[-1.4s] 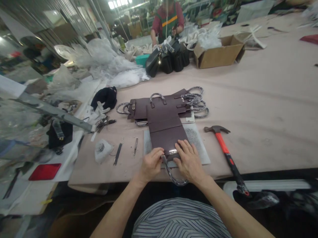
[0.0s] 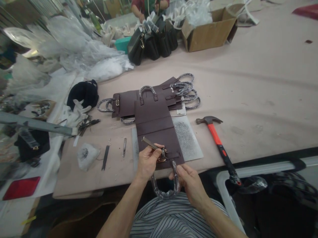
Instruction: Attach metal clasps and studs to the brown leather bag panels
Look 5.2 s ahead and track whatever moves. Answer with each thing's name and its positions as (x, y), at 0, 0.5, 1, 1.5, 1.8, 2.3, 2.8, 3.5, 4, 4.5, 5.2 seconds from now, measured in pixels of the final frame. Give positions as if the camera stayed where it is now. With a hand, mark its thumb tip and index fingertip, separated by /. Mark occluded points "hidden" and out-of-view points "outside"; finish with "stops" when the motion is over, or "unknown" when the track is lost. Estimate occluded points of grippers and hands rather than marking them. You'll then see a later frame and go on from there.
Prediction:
claw hammer with orange and black handle: (219, 145) (219, 145) (219, 145) (219, 145) (219, 145) (219, 145) (219, 145) (219, 145) (220, 146) (215, 150) (248, 151)
brown leather bag panel with wrapped handles: (156, 130) (155, 131) (152, 128) (151, 127) stops
two-pronged metal punch: (155, 147) (151, 144) (150, 137) (151, 138) (151, 138) (152, 139) (156, 137) (162, 141) (162, 141) (165, 141) (168, 141)
left hand: (161, 148)/(162, 148) (158, 145)/(159, 145) (156, 137)/(158, 139) (156, 138)/(158, 140) (157, 140)/(159, 141) (158, 141)/(159, 142) (162, 142)/(163, 140) (166, 145)/(167, 144) (167, 146)/(168, 144) (168, 146)/(169, 144) (169, 147)/(171, 146)
right hand: (177, 164)/(172, 171) (170, 159)/(170, 163) (167, 158)/(166, 153) (165, 157)/(164, 153) (164, 156)/(164, 152) (164, 156)/(163, 152) (163, 155)/(162, 149) (216, 161)/(214, 160) (220, 155)/(221, 151) (208, 147)/(209, 151) (236, 174)/(247, 177)

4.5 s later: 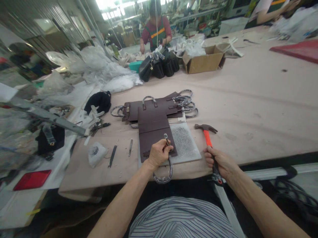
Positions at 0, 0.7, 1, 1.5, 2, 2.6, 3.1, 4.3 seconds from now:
claw hammer with orange and black handle: (211, 151) (228, 139) (214, 149) (222, 138) (209, 140) (209, 145) stops
two-pronged metal punch: (167, 141) (170, 142) (170, 143) (171, 142) (169, 145) (120, 138) (120, 150) (120, 150)
left hand: (170, 146)/(171, 145) (171, 147)/(172, 147) (171, 147)/(172, 147) (171, 147)/(172, 147) (172, 148)/(173, 145) (124, 139)/(123, 147) (146, 155)/(146, 153) (142, 160)/(150, 158)
right hand: (204, 146)/(205, 151) (215, 146)/(226, 155) (203, 154)/(220, 162) (213, 141)/(224, 152) (192, 143)/(191, 137) (172, 154)/(171, 144) (174, 152)/(171, 146) (174, 151)/(168, 154)

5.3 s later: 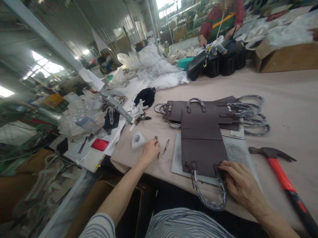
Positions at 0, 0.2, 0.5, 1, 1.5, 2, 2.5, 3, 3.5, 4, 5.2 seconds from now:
flat dark metal chisel: (152, 142) (152, 141) (152, 143) (164, 145) (172, 154) (182, 158) (191, 166) (193, 168) (194, 168) (200, 166) (205, 166)
left hand: (157, 142)/(158, 143) (152, 144)/(151, 144) (149, 149)/(149, 148) (166, 147)/(162, 143) (175, 158)/(174, 153) (186, 161)/(186, 157) (194, 169)/(195, 165) (196, 170)/(198, 166) (197, 170)/(199, 166) (201, 168)/(204, 165) (202, 166)/(207, 166)
right hand: (227, 172)/(219, 169) (227, 172)/(219, 169) (227, 172)/(218, 170) (229, 174)/(219, 171) (228, 173)/(218, 170) (228, 173)/(218, 170) (227, 173)/(218, 170) (228, 174)/(219, 170) (228, 175)/(218, 170) (227, 174)/(218, 170) (257, 177)/(251, 169)

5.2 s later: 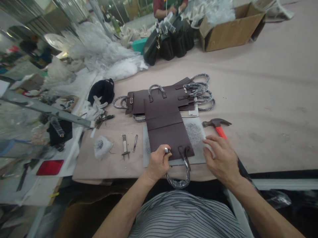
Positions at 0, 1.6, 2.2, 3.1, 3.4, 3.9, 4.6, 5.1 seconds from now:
claw hammer with orange and black handle: (232, 151) (230, 167) (234, 146) (229, 146) stops
flat dark metal chisel: (168, 151) (169, 148) (167, 149) (161, 150) (159, 149) (160, 150) (165, 154) (165, 154)
right hand: (207, 147)/(203, 142) (217, 174)/(222, 175) (228, 144)/(229, 150) (181, 151)/(179, 144) stops

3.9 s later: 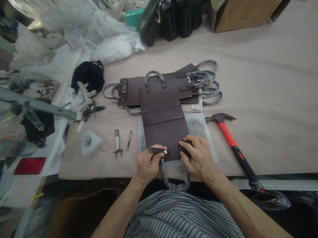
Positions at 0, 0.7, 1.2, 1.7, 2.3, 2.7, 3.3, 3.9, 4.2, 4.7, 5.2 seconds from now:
claw hammer with orange and black handle: (234, 145) (234, 145) (234, 145) (234, 145) (232, 148) (277, 146) (244, 198) (249, 154) (236, 150) (240, 154) (240, 154)
flat dark metal chisel: (158, 151) (164, 155) (165, 156) (169, 151) (172, 149) (172, 149) (172, 151) (172, 150) (173, 150) (151, 146) (125, 142)
left hand: (161, 151)/(164, 149) (166, 155)/(169, 152) (166, 154)/(170, 152) (170, 152)/(173, 150) (173, 152)/(175, 149) (172, 152)/(175, 149) (172, 151)/(176, 148) (173, 152)/(176, 149) (174, 152)/(176, 150) (158, 144)/(158, 141) (128, 145)/(130, 145)
right hand: (182, 151)/(179, 143) (182, 152)/(179, 144) (182, 152)/(179, 144) (182, 152)/(179, 144) (231, 155)/(234, 153) (258, 157)/(257, 167) (243, 215)/(255, 217) (244, 152)/(247, 165) (218, 148)/(219, 140) (182, 155)/(179, 142) (180, 155)/(179, 142)

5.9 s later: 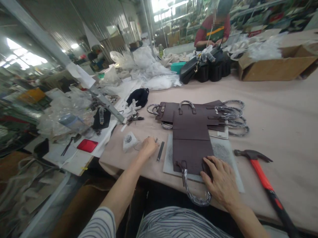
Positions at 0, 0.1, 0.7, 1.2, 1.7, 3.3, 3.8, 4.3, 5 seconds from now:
claw hammer with orange and black handle: (269, 188) (269, 188) (269, 188) (269, 188) (269, 188) hidden hidden (277, 173) (277, 173)
thin silver hole punch: (156, 141) (156, 141) (187, 155) (189, 156) (192, 158) (196, 162) (180, 148) (167, 136) (166, 146)
left hand: (157, 144)/(155, 145) (156, 145)/(155, 146) (192, 156)/(189, 156) (189, 156)/(189, 157) (192, 159)/(196, 162) (197, 164)/(200, 168) unknown
right hand: (203, 170)/(204, 159) (203, 170)/(203, 159) (202, 172)/(203, 160) (203, 172)/(203, 160) (242, 170)/(247, 162) unknown

